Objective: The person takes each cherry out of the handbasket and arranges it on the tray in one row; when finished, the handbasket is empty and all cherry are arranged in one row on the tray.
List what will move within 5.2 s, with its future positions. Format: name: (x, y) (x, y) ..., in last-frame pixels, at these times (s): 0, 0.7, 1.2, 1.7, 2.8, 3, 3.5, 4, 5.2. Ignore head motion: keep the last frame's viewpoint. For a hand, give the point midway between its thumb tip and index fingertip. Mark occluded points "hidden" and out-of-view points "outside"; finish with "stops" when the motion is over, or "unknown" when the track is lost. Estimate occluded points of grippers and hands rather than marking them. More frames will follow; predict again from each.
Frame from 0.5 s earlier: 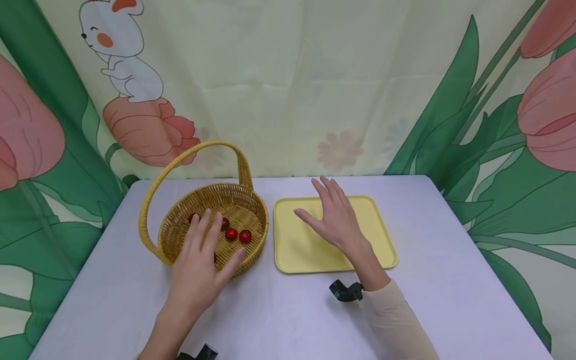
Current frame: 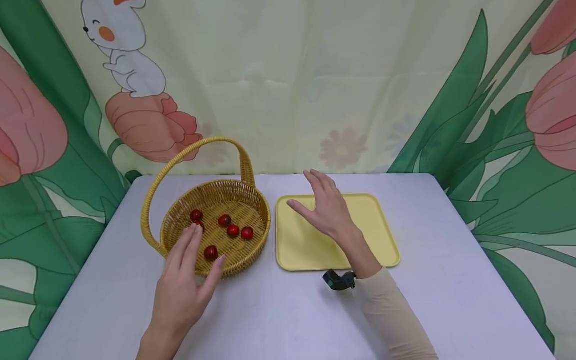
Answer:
red cherry: (225, 220) (225, 220) (225, 220) (225, 220) hidden hidden (223, 220) (219, 214) (242, 197)
left hand: (214, 246) (207, 270) (207, 276) stops
right hand: (300, 188) (269, 188) (252, 188) (228, 195) (217, 212) (218, 215) (222, 224) (217, 218) (243, 198)

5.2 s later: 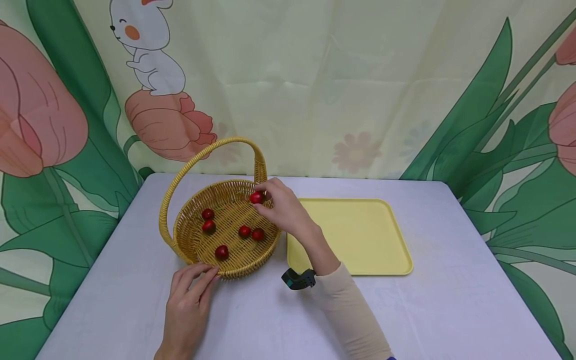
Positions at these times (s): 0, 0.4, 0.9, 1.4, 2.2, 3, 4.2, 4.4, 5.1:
red cherry: (256, 198) (279, 189) (300, 195) (301, 205) stops
right hand: (257, 199) (281, 190) (300, 195) (302, 206) (303, 206) (304, 191) (253, 201) (246, 205) (223, 223)

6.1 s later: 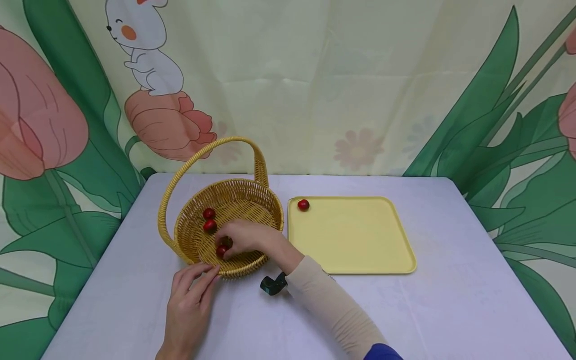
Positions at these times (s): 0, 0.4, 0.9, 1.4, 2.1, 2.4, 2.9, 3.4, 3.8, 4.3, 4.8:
red cherry: (223, 249) (221, 244) (224, 234) (245, 215) (276, 206) (301, 194) (320, 192) (323, 198) (322, 202) stops
right hand: (222, 255) (219, 247) (223, 238) (245, 219) (277, 208) (300, 194) (319, 194) (325, 198) (323, 203) (325, 206) (327, 202)

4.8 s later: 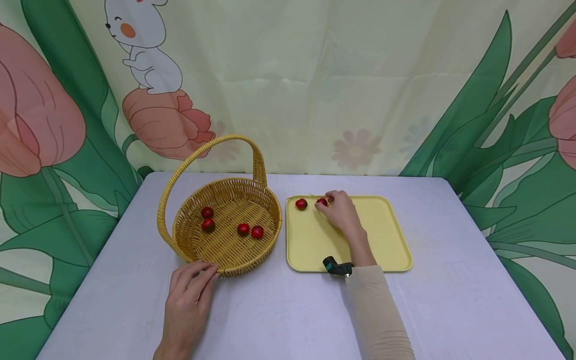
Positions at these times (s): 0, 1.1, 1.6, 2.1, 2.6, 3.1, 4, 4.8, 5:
red cherry: (243, 229) (243, 229) (243, 229) (243, 229) (243, 229) (242, 228) (240, 225) (236, 218) (237, 217)
right hand: (325, 201) (296, 183) (269, 191) (251, 200) (240, 207) (235, 218) (238, 231) (234, 223) (233, 223)

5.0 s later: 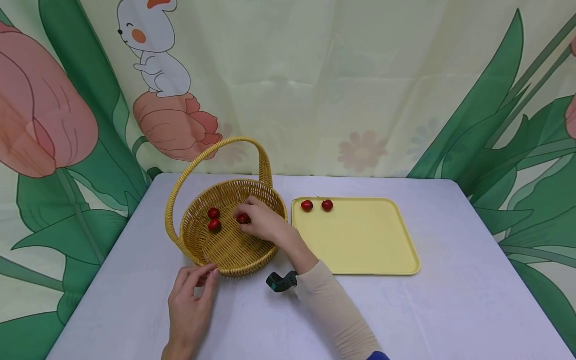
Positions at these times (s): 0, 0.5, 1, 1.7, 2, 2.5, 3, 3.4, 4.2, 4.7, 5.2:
red cherry: (243, 218) (248, 214) (260, 206) (293, 198) (308, 196) (329, 194) (340, 200) (343, 203) stops
right hand: (239, 224) (246, 215) (260, 209) (293, 200) (308, 197) (331, 195) (342, 201) (346, 204) (348, 200) (341, 189) (308, 186)

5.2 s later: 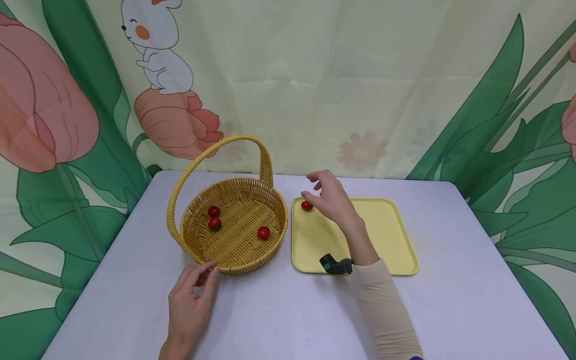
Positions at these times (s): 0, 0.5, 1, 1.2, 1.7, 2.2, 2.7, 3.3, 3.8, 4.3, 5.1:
red cherry: (264, 233) (264, 233) (264, 233) (264, 233) (257, 231) (251, 230) (246, 228) (242, 226) (240, 227) (234, 229) (250, 209)
right hand: (308, 185) (278, 195) (251, 207) (247, 211) (249, 217) (245, 228) (244, 232) (238, 231) (241, 230) (233, 231) (251, 211)

